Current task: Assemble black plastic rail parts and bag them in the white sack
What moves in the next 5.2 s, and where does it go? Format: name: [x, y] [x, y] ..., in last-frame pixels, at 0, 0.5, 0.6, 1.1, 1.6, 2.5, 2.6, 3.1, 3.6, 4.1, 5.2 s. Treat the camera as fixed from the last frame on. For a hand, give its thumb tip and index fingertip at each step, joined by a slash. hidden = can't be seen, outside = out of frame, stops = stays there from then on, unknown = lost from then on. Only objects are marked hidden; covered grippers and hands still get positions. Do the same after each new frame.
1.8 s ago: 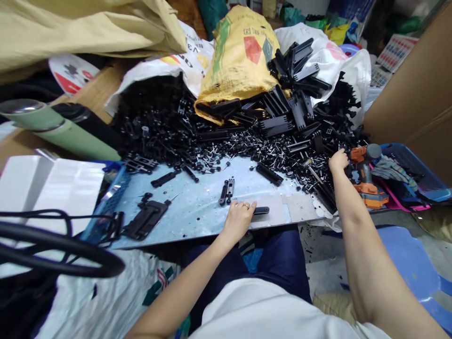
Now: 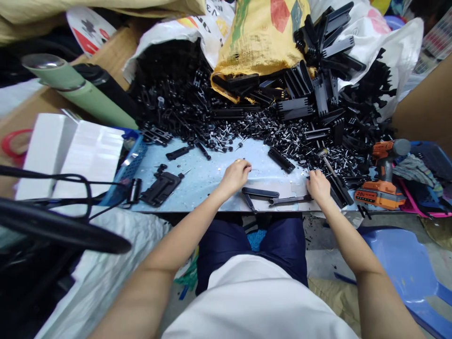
black plastic channel rail: [260, 193] [260, 193] [262, 194] [261, 193] [275, 214] [267, 161] [264, 162] [259, 162] stops
black plastic channel rail: [281, 160] [281, 160] [281, 160] [281, 160] [281, 160] [283, 138] [288, 146] [274, 185] [269, 192] [272, 187] [266, 194]
short black plastic link arm: [234, 171] [234, 171] [234, 171] [234, 171] [234, 171] [234, 171] [234, 171] [231, 179] [253, 188] [261, 187] hidden
flat black forked plate: [290, 200] [290, 200] [290, 200] [290, 200] [287, 217] hidden hidden hidden hidden hidden hidden
left hand: [248, 168]/[251, 168] [241, 186]/[245, 188] [245, 188]/[247, 187] [249, 194]/[252, 187] [275, 211]/[267, 209] [275, 166]/[267, 155] [261, 163]/[253, 154] [228, 187]/[235, 182] [257, 188]/[259, 179] [262, 190]/[266, 180] [258, 194]/[266, 188]
right hand: [310, 177]/[309, 177] [303, 181]/[301, 177] [297, 182]/[295, 179] [274, 195]/[279, 194] [295, 218]/[300, 216] [285, 149]/[285, 136] [286, 152]/[286, 137] [272, 191]/[270, 181] [267, 186]/[262, 176] [272, 194]/[266, 177] [355, 134]/[367, 123]

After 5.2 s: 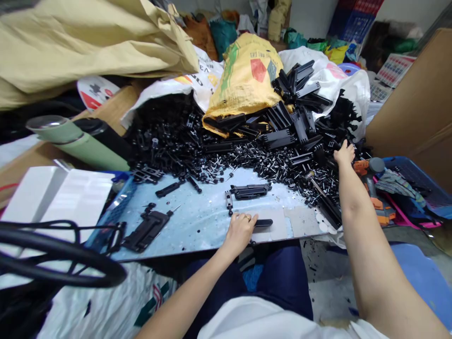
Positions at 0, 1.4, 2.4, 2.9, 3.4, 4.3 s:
flat black forked plate: hidden [277, 220] [273, 227] stops
left hand: [249, 223]/[257, 216] [256, 223]/[260, 217] [236, 173]/[235, 171] [228, 213]/[228, 212] [234, 221]/[237, 218] [244, 226]/[247, 216]
right hand: [334, 154]/[342, 144] [283, 222]/[285, 215] [281, 227]/[283, 221] [283, 172]/[281, 173] [280, 173]/[279, 173] [270, 220]/[268, 220]

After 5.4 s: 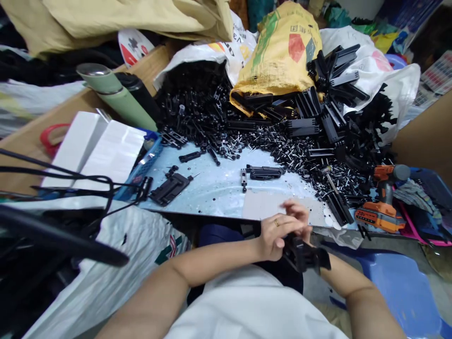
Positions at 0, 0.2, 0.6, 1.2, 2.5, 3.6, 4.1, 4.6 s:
black plastic channel rail: [297, 252] [288, 204] [260, 157] stops
black plastic channel rail: hidden hidden [295, 173] [277, 192] [262, 191] [263, 202] stops
short black plastic link arm: [244, 180] [244, 180] [244, 178] [258, 189] [255, 194] [245, 201] stops
flat black forked plate: [314, 257] [298, 205] hidden hidden hidden hidden hidden hidden
flat black forked plate: hidden hidden hidden hidden hidden hidden [325, 164] [292, 214]
left hand: [280, 252]/[302, 232] [292, 217]/[290, 190] [247, 166]/[239, 164] [254, 188]/[258, 182] [254, 193]/[256, 182] [258, 203]/[267, 197] [264, 205]/[269, 198] [271, 214]/[270, 200]

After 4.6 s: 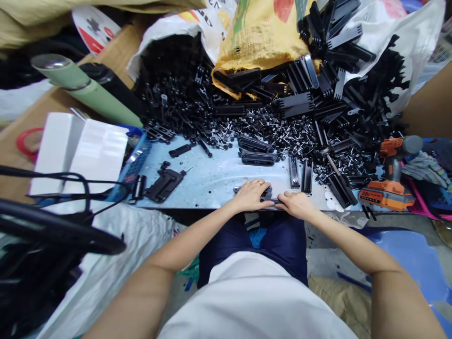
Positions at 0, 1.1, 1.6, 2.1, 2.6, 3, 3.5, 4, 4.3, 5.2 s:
short black plastic link arm: [239, 190] hidden [250, 198] [250, 198] [250, 198] [250, 198] [249, 199] hidden hidden hidden
flat black forked plate: [281, 202] [270, 204] stops
left hand: [270, 203]/[268, 188] [263, 182]/[262, 173] [219, 147]/[224, 147] [222, 152]/[224, 143] [232, 173]/[232, 173] [243, 182]/[243, 180] [244, 186]/[248, 182] [247, 191]/[241, 189] [252, 197]/[249, 200] [249, 201]/[246, 204]
right hand: [276, 206]/[280, 201] [278, 205]/[284, 200] [289, 143]/[287, 138] [290, 142]/[286, 138] [291, 139]/[288, 138] [283, 182]/[284, 184] [275, 190]/[275, 191] [249, 194]/[244, 181] [245, 190]/[239, 180] [243, 194]/[241, 183]

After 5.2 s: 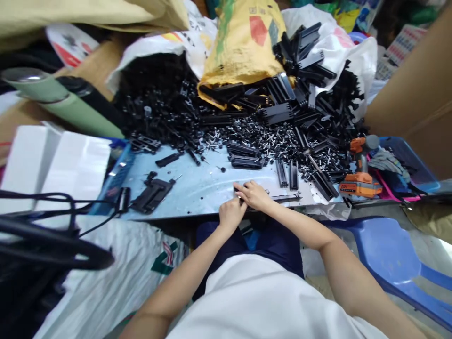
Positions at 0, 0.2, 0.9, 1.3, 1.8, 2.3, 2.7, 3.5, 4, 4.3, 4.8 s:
black plastic channel rail: [248, 193] [250, 193] [271, 220] [248, 168] stops
black plastic channel rail: [281, 173] [281, 173] [281, 173] [280, 169] [259, 175] [255, 186] [258, 184] [258, 183] [259, 195] [260, 192] [260, 199]
black plastic channel rail: [293, 176] [293, 176] [293, 176] [293, 176] [293, 176] [293, 176] [293, 176] [293, 176] [291, 173] [291, 176] [321, 118]
short black plastic link arm: [194, 157] [194, 157] [194, 157] [194, 157] [188, 156] [238, 185] [249, 186] [247, 192] [246, 196] [245, 195] [246, 201]
flat black forked plate: [282, 198] [284, 196] [287, 220] hidden hidden hidden hidden hidden hidden hidden hidden
left hand: [240, 202]/[237, 206] [246, 200]/[245, 196] [250, 232]/[271, 207] [260, 169]/[256, 158] [187, 153]/[184, 150] [239, 185]/[241, 187] [247, 189]/[249, 180] [250, 183]/[254, 173] [250, 194]/[242, 180] [249, 195]/[246, 181] [250, 199]/[251, 185]
right hand: [233, 195]/[231, 186] [253, 203]/[253, 188] [266, 202]/[252, 197] [279, 170]/[282, 173] [260, 181]/[264, 167] [252, 183]/[248, 176] [254, 188]/[249, 176] [257, 187]/[254, 171] [289, 180]/[295, 166] [288, 178]/[294, 166] [318, 119]/[326, 110]

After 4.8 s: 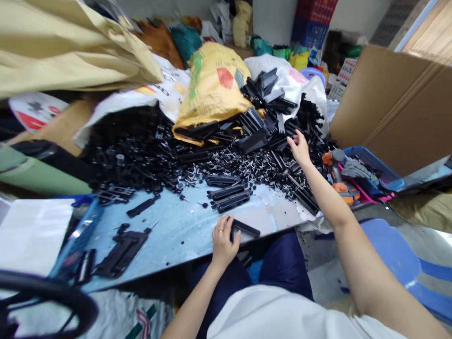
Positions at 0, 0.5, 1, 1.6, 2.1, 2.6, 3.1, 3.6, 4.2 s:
black plastic channel rail: [246, 229] [251, 217] [243, 220] [242, 221] [241, 222] [239, 218] stops
black plastic channel rail: [291, 140] [237, 169] stops
short black plastic link arm: [232, 234] hidden hidden [222, 228] [220, 230] [230, 232] stops
flat black forked plate: hidden hidden [267, 207] [263, 221] [261, 222] [260, 219] stops
left hand: [236, 231]/[234, 216] [245, 220]/[250, 213] [243, 223]/[244, 213] [257, 227]/[250, 214] [258, 234]/[249, 219] [225, 206]/[225, 201] [207, 210]/[205, 208] [218, 218]/[216, 218] [223, 218]/[215, 217]

